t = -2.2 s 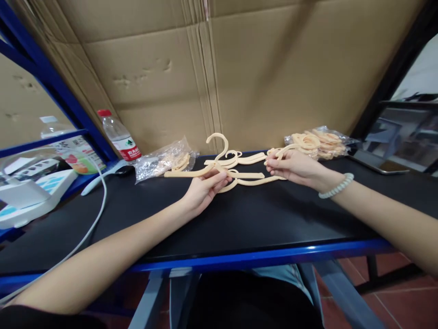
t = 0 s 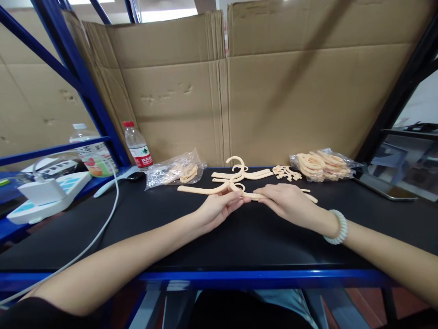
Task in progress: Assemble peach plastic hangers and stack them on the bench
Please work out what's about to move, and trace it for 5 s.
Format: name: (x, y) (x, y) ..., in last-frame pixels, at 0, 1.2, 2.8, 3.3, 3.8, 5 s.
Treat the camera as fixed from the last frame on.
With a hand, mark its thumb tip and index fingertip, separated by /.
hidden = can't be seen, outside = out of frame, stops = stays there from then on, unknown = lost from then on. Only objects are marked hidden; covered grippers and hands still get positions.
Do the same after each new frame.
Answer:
peach plastic hanger body: (229, 186) (244, 193) stops
peach plastic hanger body: (243, 175) (243, 175) (242, 176) (243, 174) (242, 154) (234, 179)
peach hanger end clip: (307, 196) hidden (296, 196) stops
peach hanger end clip: hidden hidden (286, 169) (282, 163) (290, 148) (288, 176)
left hand: (242, 192)/(238, 191) (227, 196)/(233, 196) (223, 179)/(225, 178) (225, 176)/(227, 177) (224, 164)/(226, 164) (219, 193)/(221, 192)
right hand: (261, 200)/(253, 195) (274, 199)/(268, 198) (283, 169)/(286, 172) (292, 155)/(291, 156) (299, 146)/(289, 146) (285, 183)/(286, 183)

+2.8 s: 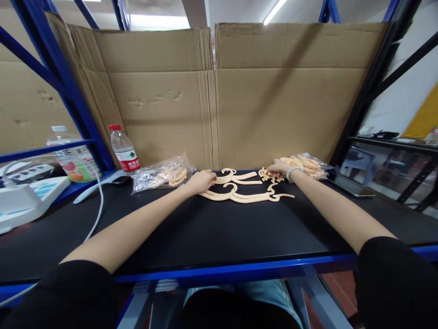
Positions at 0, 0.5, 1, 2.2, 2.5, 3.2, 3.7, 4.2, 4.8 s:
peach plastic hanger body: (230, 179) (231, 177) (230, 159) (221, 182) (224, 184) (225, 184) (226, 185) (224, 183) (219, 175)
peach hanger end clip: (270, 172) (267, 167) (273, 153) (270, 179) (270, 182) (269, 183) (269, 183) (271, 176) (280, 171)
left hand: (213, 182)/(214, 182) (214, 179)/(216, 180) (212, 168)/(215, 168) (208, 196)/(210, 195) (208, 196)/(211, 195) (209, 196)/(212, 195) (208, 197)/(211, 195) (207, 195)/(211, 195) (207, 191)/(210, 193)
right hand: (268, 172)/(271, 175) (275, 159)/(275, 160) (281, 151)/(272, 151) (267, 184)/(269, 185) (265, 188)/(267, 189) (265, 190)/(268, 190) (264, 191)/(269, 191) (264, 191)/(268, 187) (270, 174)/(267, 175)

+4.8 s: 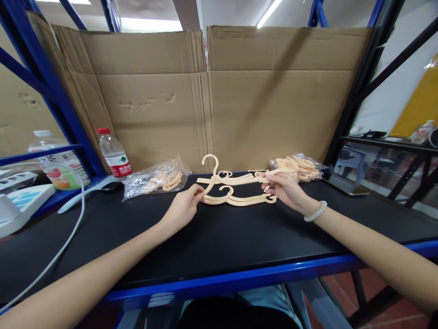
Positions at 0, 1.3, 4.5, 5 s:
peach plastic hanger body: (214, 179) (227, 200) stops
peach plastic hanger body: (227, 179) (227, 179) (226, 162) (224, 157)
peach hanger end clip: (276, 173) (279, 201) (275, 197) (275, 197)
left hand: (202, 195)/(205, 197) (203, 205)/(208, 207) (221, 166)/(220, 168) (221, 165)/(222, 159)
right hand: (266, 176)/(264, 177) (273, 186)/(272, 187) unknown

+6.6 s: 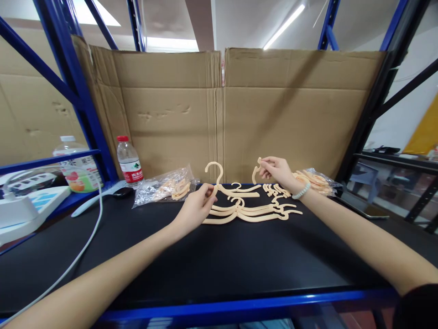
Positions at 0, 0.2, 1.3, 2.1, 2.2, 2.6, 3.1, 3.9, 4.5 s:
peach plastic hanger body: (218, 186) (218, 187) (219, 194) (222, 198) (221, 197) (215, 192) (232, 210) stops
peach hanger end clip: (257, 170) (262, 172) (269, 188) (266, 188) (268, 185) (274, 180) (287, 212) (286, 215) (285, 210)
left hand: (216, 197)/(217, 194) (217, 198)/(217, 196) (222, 200)/(219, 205) (223, 203)/(220, 209) (223, 202)/(220, 209) (219, 198)/(216, 203) (224, 218)/(226, 211) (220, 218)/(220, 218) (218, 217)/(224, 214)
right hand: (259, 161)/(257, 164) (271, 172)/(266, 176) (264, 197)/(267, 199) (259, 202)/(266, 201) (258, 201)/(267, 200) (264, 192)/(264, 190) (294, 212)/(290, 208) (291, 216)/(291, 216) (289, 205)/(291, 207)

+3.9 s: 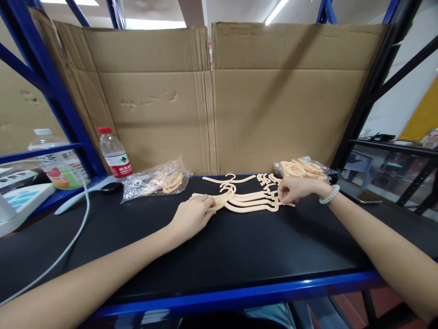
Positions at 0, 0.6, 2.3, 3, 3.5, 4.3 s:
left hand: (212, 210)/(212, 210) (209, 209)/(216, 206) (203, 192)/(205, 192) (202, 192)/(205, 192) (201, 187)/(203, 185) (217, 181)/(222, 178)
right hand: (284, 205)/(284, 205) (282, 194)/(285, 196) unknown

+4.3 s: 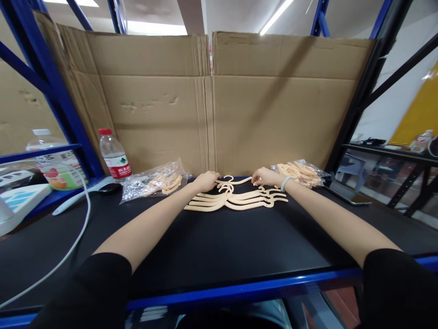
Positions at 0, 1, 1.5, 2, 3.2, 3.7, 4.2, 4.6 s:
peach plastic hanger body: (228, 183) (223, 166) (217, 174) (222, 185) (218, 188) (221, 193) (221, 193) (218, 188)
peach hanger end clip: (257, 180) (266, 172) (262, 173) (261, 182) (263, 194) (263, 194) (266, 188) (272, 181)
left hand: (216, 182)/(220, 180) (210, 172)/(210, 173) (203, 189)/(203, 187) (209, 196)/(209, 195) (209, 200)/(209, 196) (209, 201)/(211, 198) stops
right hand: (257, 184)/(253, 185) (276, 161)/(274, 163) (274, 168)/(272, 163) (271, 173)/(268, 171) (262, 196)/(261, 197) (259, 200)/(259, 200) (259, 200)/(265, 200) (260, 193)/(266, 192)

